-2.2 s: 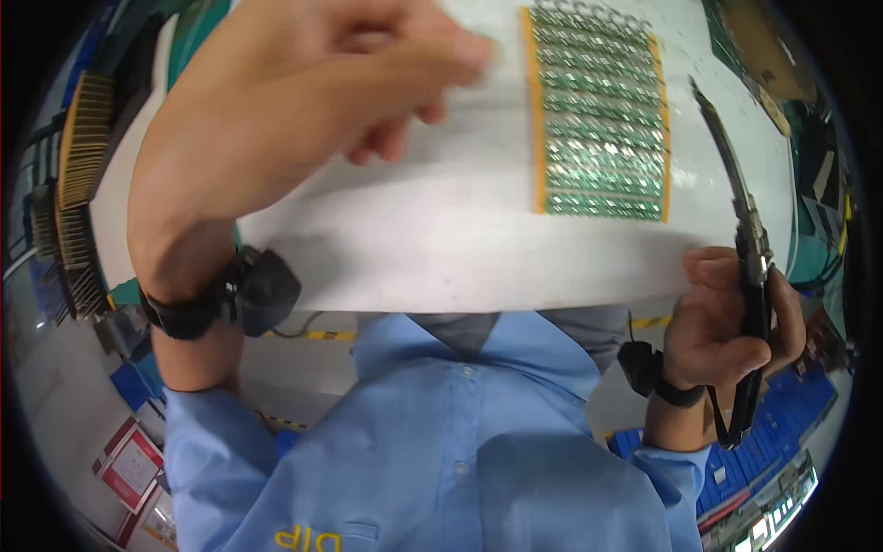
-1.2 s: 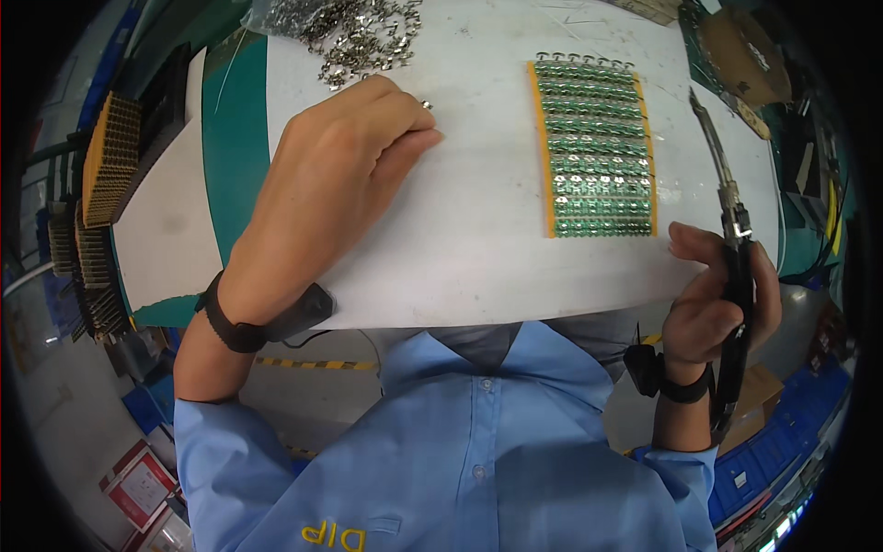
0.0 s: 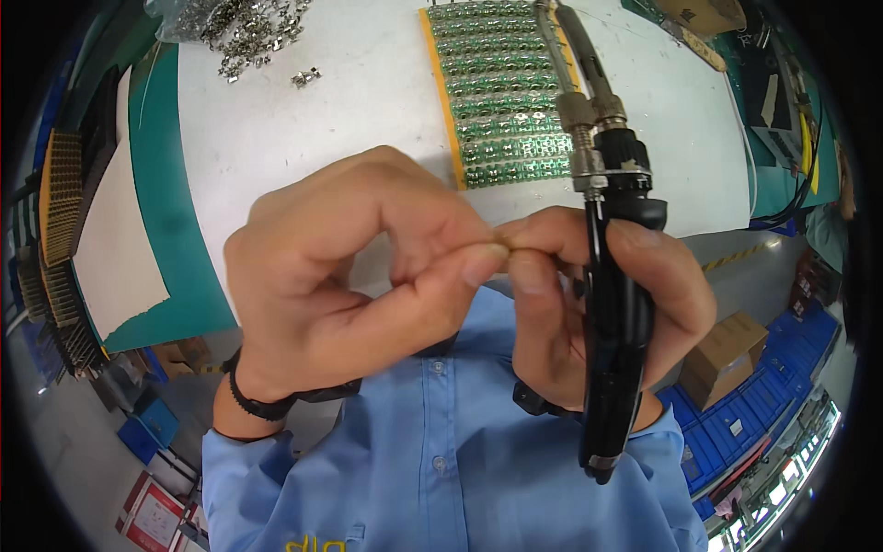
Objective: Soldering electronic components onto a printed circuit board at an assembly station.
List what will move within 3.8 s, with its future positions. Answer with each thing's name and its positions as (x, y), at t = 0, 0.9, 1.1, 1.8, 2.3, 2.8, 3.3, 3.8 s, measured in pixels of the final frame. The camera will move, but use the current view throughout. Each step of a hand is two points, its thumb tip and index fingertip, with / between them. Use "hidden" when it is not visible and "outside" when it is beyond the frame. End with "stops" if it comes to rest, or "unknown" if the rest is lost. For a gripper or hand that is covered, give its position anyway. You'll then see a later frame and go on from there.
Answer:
black soldering iron with solder feed tube: (618, 172) (708, 220) (713, 251) (604, 250) (610, 248) (610, 248) (607, 261) (647, 277)
small metal clip: (502, 244) hidden hidden (496, 153) hidden hidden hidden hidden
left hand: (469, 260)/(459, 242) (458, 150)/(456, 130) (458, 160)/(461, 140) (461, 167)/(475, 141) unknown
right hand: (508, 266)/(617, 214) (675, 368)/(740, 249) (702, 415)/(750, 272) (612, 388)/(624, 274) (613, 388)/(629, 274) (608, 383)/(626, 269) (602, 397)/(626, 283) (659, 404)/(682, 298)

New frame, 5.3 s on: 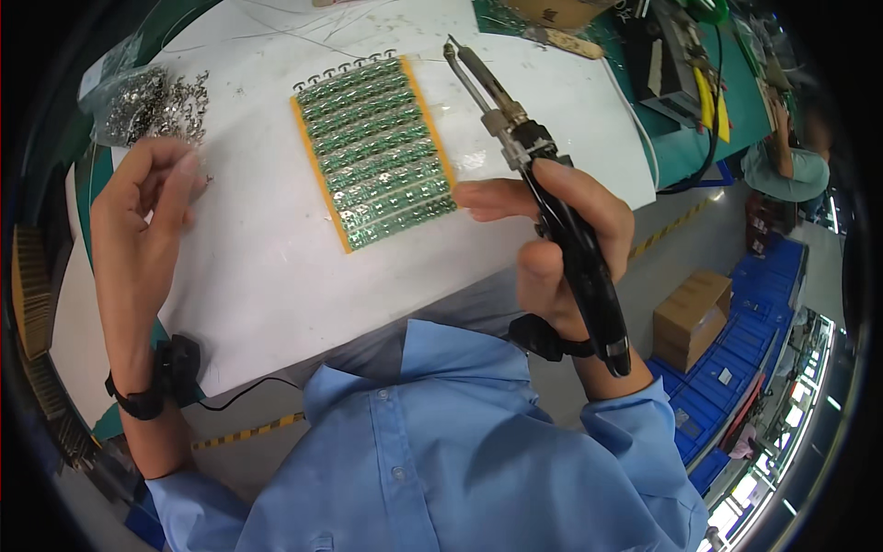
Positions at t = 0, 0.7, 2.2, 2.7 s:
black soldering iron with solder feed tube: (533, 152) (415, 167) (285, 126) (339, 169)
small metal clip: hidden (194, 194) (194, 194) (242, 259)
small metal clip: hidden (321, 244) (262, 170) (262, 170)
small metal clip: hidden (321, 242) (264, 164) (264, 164)
left hand: (188, 161)/(189, 161) (278, 244)/(293, 246) (194, 182)/(189, 165) (250, 224)/(270, 240)
right hand: (507, 280)/(523, 164) (346, 288)/(357, 235) (280, 199)/(260, 160) (316, 266)/(297, 245)

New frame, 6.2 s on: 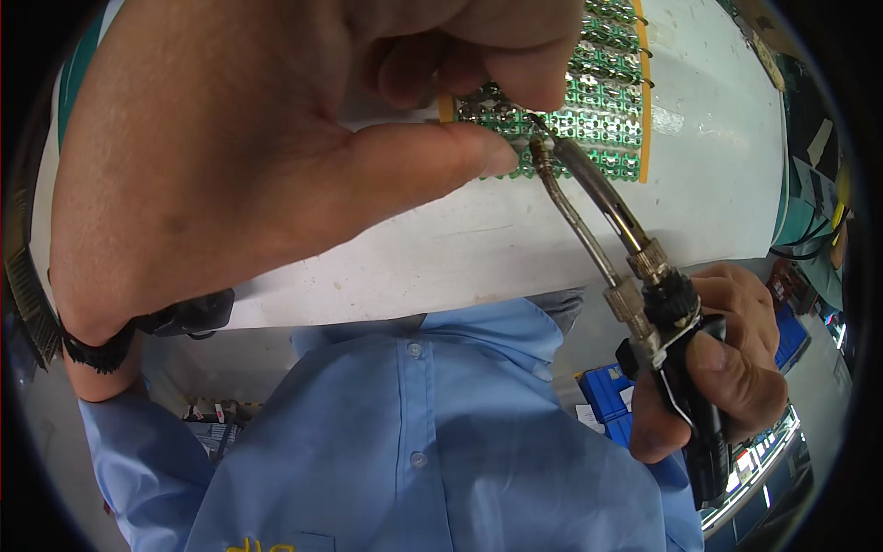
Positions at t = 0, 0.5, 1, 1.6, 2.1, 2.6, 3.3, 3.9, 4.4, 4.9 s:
black soldering iron with solder feed tube: (666, 301) (667, 309) (754, 278) (742, 263) (762, 271) (770, 247) (779, 242) (756, 230) (761, 309) (769, 273)
small metal clip: outside outside outside outside outside outside outside (548, 195) (589, 297) hidden
right hand: (619, 471)/(688, 340) (621, 473)/(684, 349) (736, 437)/(773, 321) (720, 376)/(761, 287) (748, 396)/(778, 288) (756, 382)/(795, 292) (759, 379)/(801, 275) (549, 314)/(650, 325) (599, 319)/(740, 377) (669, 365)/(746, 302)

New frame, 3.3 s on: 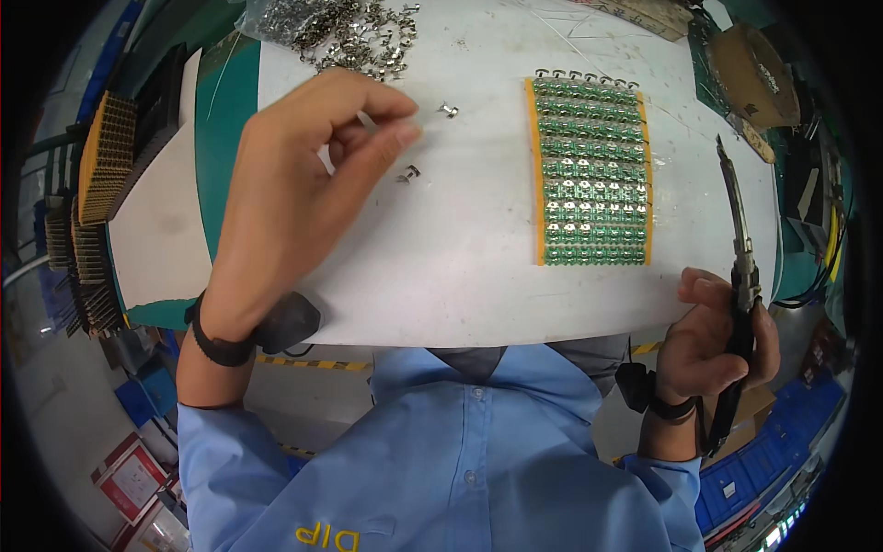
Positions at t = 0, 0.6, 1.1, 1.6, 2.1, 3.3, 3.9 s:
black soldering iron with solder feed tube: (745, 287) (690, 275) (712, 323) (713, 300) (738, 336) (671, 331) (670, 333)
small metal clip: (408, 174) (593, 280) (614, 333) hidden hidden hidden hidden
left hand: (389, 126)/(391, 97) (578, 259)/(576, 264) (590, 342)/(589, 323) (591, 284)/(583, 268) unknown
right hand: (741, 388)/(765, 306) (584, 330)/(626, 320) (615, 341)/(697, 361) (655, 362)/(702, 321) (719, 465)/(764, 355) (659, 445)/(690, 351) (661, 450)/(686, 350)

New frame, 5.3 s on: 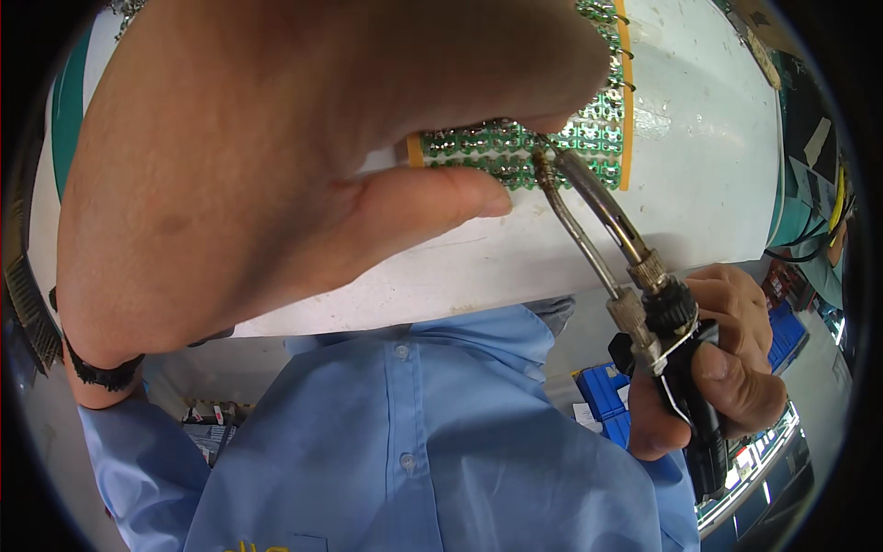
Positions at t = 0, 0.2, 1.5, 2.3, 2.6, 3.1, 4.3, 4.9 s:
black soldering iron with solder feed tube: (665, 306) (711, 333) (755, 321) (812, 232) (804, 242) (811, 240) (750, 265) (696, 331)
right hand: (638, 469)/(696, 345) (683, 485)/(734, 382) (754, 455)/(798, 354) (808, 367)/(831, 255) (798, 387)/(832, 273) (782, 339)/(822, 231) (619, 366)/(747, 320) (677, 472)/(730, 371)

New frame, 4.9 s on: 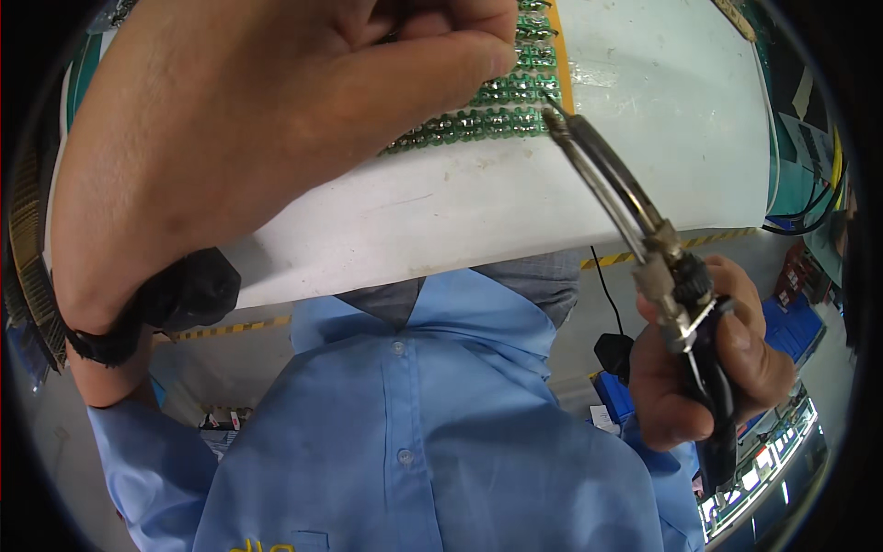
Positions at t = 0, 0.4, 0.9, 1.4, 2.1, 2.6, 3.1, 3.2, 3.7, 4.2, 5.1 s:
black soldering iron with solder feed tube: (683, 283) (646, 243) (655, 245) (654, 255) (658, 250) (651, 257) (728, 252) (744, 227) (752, 182) (753, 182) (728, 231)
left hand: (468, 162)/(479, 115) (490, 154)/(510, 109) (416, 167)/(437, 110) (480, 176)/(501, 120) (485, 166)/(512, 105) (454, 169)/(480, 103) (467, 135)/(495, 61) unknown
right hand: (678, 455)/(728, 324) (640, 429)/(678, 286) (634, 439)/(677, 287) (621, 443)/(691, 291) (642, 443)/(704, 295) (646, 432)/(692, 292) (747, 408)/(782, 273) (762, 395)/(794, 260) (775, 301)/(780, 212) (770, 304)/(778, 213) (544, 278)/(688, 341)

